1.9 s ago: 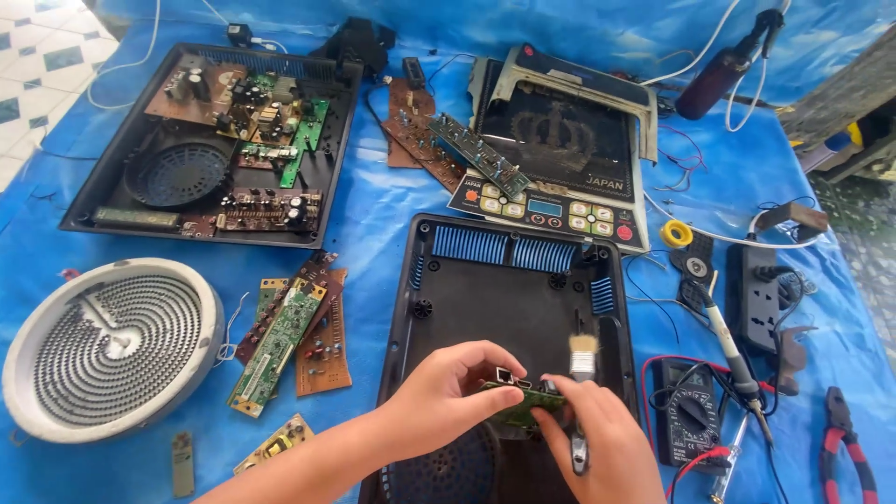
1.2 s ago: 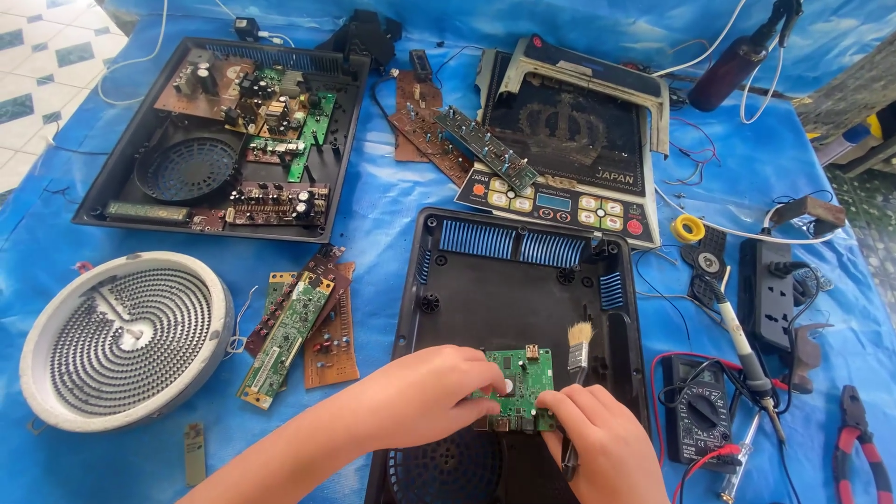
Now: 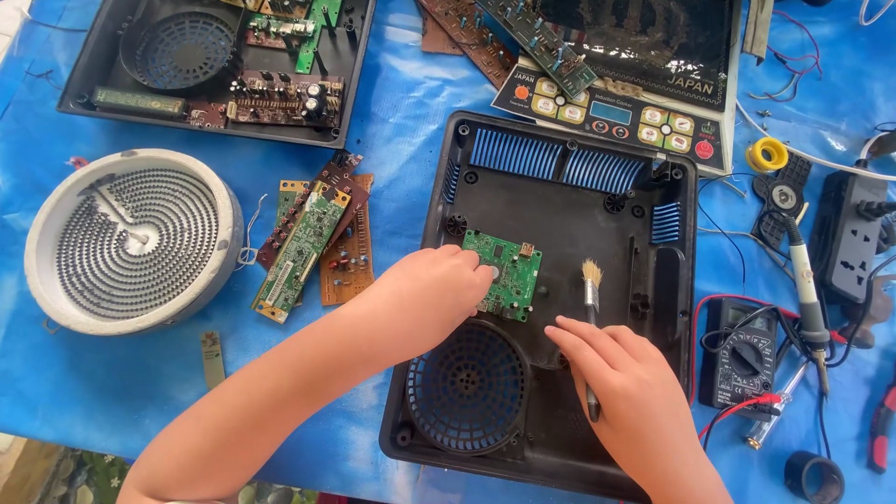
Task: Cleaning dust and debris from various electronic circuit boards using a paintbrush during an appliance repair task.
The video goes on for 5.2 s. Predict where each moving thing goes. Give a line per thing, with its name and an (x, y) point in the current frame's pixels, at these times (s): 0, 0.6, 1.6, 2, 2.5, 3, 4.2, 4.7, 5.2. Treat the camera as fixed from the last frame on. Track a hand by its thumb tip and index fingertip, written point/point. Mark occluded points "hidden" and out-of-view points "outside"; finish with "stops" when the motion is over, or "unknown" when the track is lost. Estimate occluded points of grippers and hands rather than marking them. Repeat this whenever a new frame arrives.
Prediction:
paintbrush: (592, 333) (590, 335) (533, 318) (533, 317) (543, 335) (724, 315) (749, 405) (661, 438) (675, 458)
square green circuit board: (497, 276) (483, 281) stops
long green circuit board with gold ends: (302, 251) (302, 251) (302, 251) (302, 251) (302, 251) (321, 214) (659, 308) (607, 309) (621, 305)
left hand: (450, 302)/(462, 302) (451, 312)/(450, 293) (441, 276)/(460, 271) (440, 277)/(459, 274) (435, 274)/(459, 274) (342, 229)/(309, 202) (654, 230)/(731, 208) (592, 212)/(693, 214) (609, 230)/(701, 229)
right hand: (579, 361)/(551, 326) (578, 361)/(549, 332) (525, 341)/(507, 328) (517, 340)/(503, 336) (547, 333)/(529, 334) (722, 287)/(702, 309) outside/(768, 447) outside/(665, 439) outside/(696, 489)

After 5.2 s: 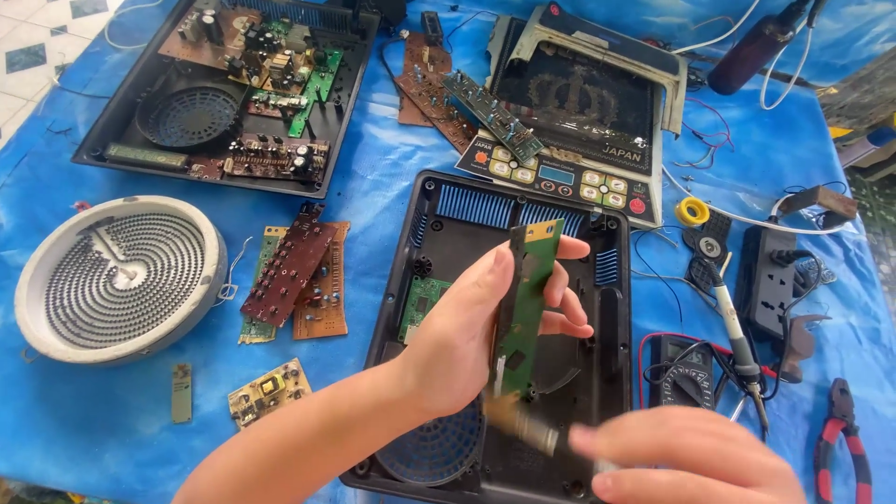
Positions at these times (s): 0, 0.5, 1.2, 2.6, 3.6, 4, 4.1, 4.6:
paintbrush: (580, 448) (587, 414) (590, 418) (671, 432) (653, 395) (632, 395) stops
long green circuit board with gold ends: (524, 311) (507, 301) (505, 300) (550, 325) (604, 350) (596, 349) stops
left hand: (506, 248)/(584, 252) (472, 239)/(561, 232) (469, 247)/(553, 231) (549, 301)/(589, 235) (583, 339)/(599, 295) (566, 334)/(583, 307) (561, 332)/(579, 313) (565, 340)/(584, 307)
right hand: outside/(597, 475) (647, 469)/(605, 451) (699, 468)/(638, 444) (802, 445)/(735, 383) (613, 361)/(619, 400) (595, 372)/(610, 405) stops

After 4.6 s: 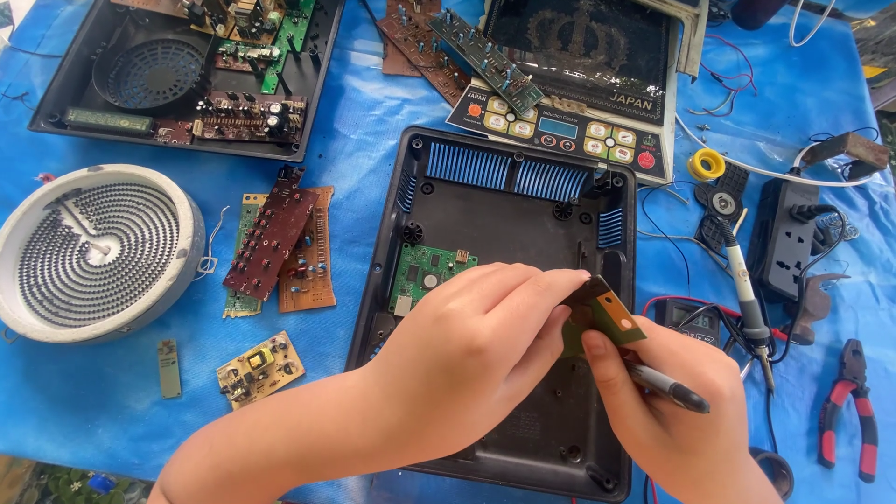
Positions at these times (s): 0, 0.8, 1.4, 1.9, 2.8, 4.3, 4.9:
paintbrush: (634, 370) (630, 371) (620, 372) (640, 368) (621, 368) (658, 325) (626, 334)
long green circuit board with gold ends: (591, 322) (587, 323) (581, 326) (587, 322) (583, 324) (545, 298) (538, 291)
left hand: (555, 315)/(578, 279) (558, 325)/(572, 281) (555, 317)/(542, 319) (562, 319)/(574, 295) (560, 313)/(562, 292) (553, 243)/(570, 293) (525, 228)/(570, 268)
right hand: (594, 340)/(607, 373) (589, 341)/(604, 377) (580, 341)/(603, 387) (594, 336)/(596, 366) (576, 337)/(603, 382) (663, 405)/(621, 383) (648, 416)/(617, 414)

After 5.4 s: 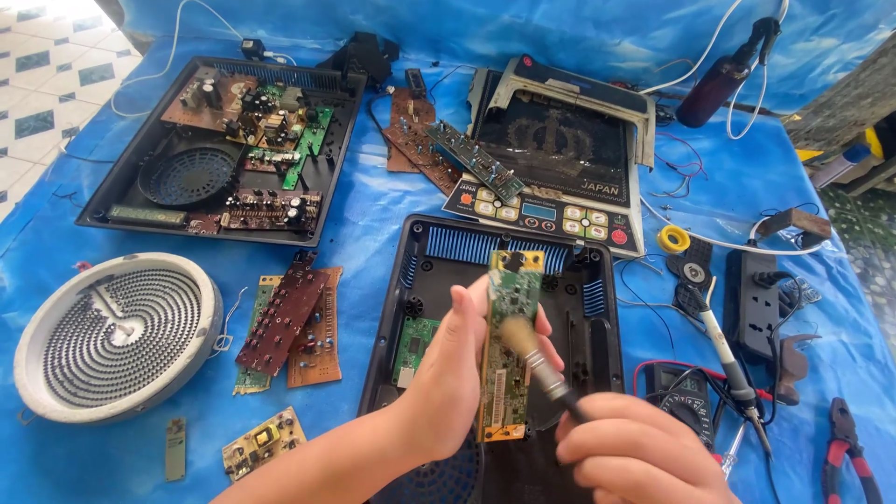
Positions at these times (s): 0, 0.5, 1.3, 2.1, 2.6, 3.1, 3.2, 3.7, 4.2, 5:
paintbrush: (571, 405) (560, 461) (614, 448) (634, 411) (666, 404) (703, 396) (643, 476) (604, 449) (595, 457) (582, 446)
long green circuit board with gold ends: (508, 346) (467, 307) (503, 337) (538, 361) (550, 362) (537, 358) (531, 355) (486, 319) (489, 324) (482, 319)
left hand: (459, 289)/(539, 327) (440, 264)/(509, 248) (486, 295)/(546, 319) (503, 327)/(590, 347) (519, 331)/(597, 348) (511, 317)/(584, 324) (498, 312)/(581, 346) (441, 284)/(533, 298) (446, 292)/(541, 300) (436, 291)/(535, 289)
right hand: (588, 492)/(577, 484) outside outside outside/(639, 484) unknown

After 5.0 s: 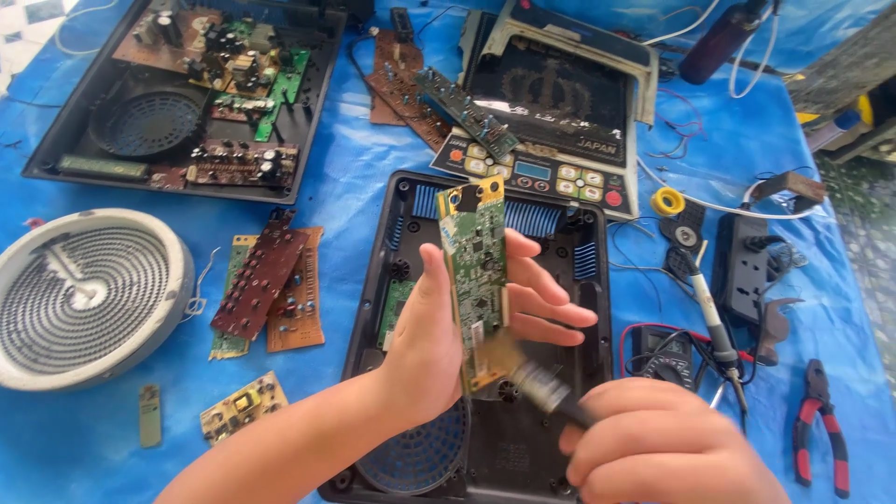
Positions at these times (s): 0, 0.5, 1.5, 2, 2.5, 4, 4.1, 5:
paintbrush: (581, 417) (604, 426) (683, 397) (679, 401) (661, 383) (617, 312) (609, 308) (532, 255)
long green circuit board with gold ends: (477, 284) (483, 279) (547, 332) (543, 329) (543, 329) (502, 301) (507, 286) (459, 240)
left hand: (428, 253)/(536, 252) (439, 253)/(536, 260) (529, 287)/(585, 325) (515, 277)/(587, 321) (518, 274)/(596, 322) (390, 219)/(464, 238) (328, 226)/(390, 224) (269, 273)/(243, 264)
right hand: outside outside (794, 496)/(657, 485) (826, 502)/(664, 446) (748, 502)/(668, 457) (565, 326)/(572, 284) (566, 314)/(573, 276) (511, 269)/(514, 243)

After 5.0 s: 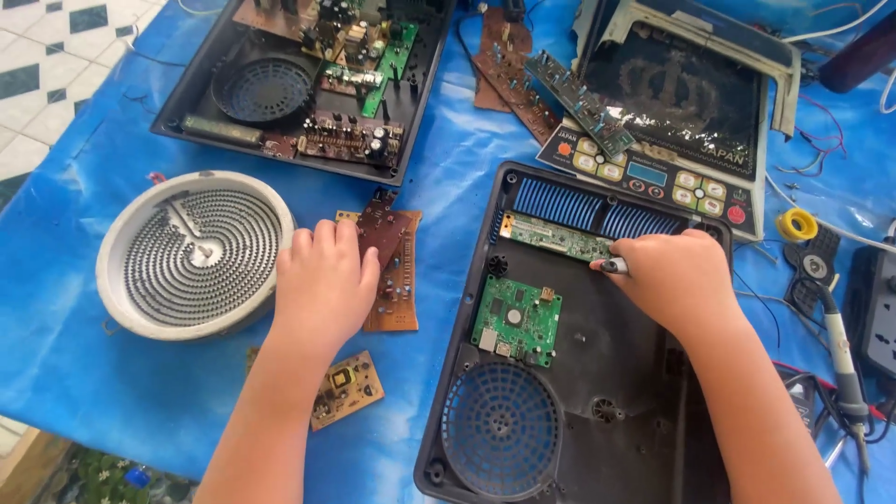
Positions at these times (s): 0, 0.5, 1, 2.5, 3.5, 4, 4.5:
paintbrush: (637, 266) (717, 345) (781, 356) (657, 414) (654, 436) (628, 434) (647, 446)
long green circuit board with gold ends: (560, 241) (585, 263) stops
dark reddish-brown circuit board: (375, 234) (377, 252) (415, 265) (597, 354) (568, 326) (562, 325) (559, 328)
left hand: (372, 254)/(347, 241) (401, 266)/(342, 240) (446, 278)/(385, 242) (579, 286)/(640, 272) (530, 273)/(585, 240) (525, 271)/(579, 240) (519, 282)/(566, 242)
right hand: (611, 277)/(617, 251) (682, 335)/(671, 320) (733, 385)/(744, 351) (680, 465)/(636, 448) (683, 482)/(627, 465) (647, 496)/(620, 489) (678, 474)/(627, 471)

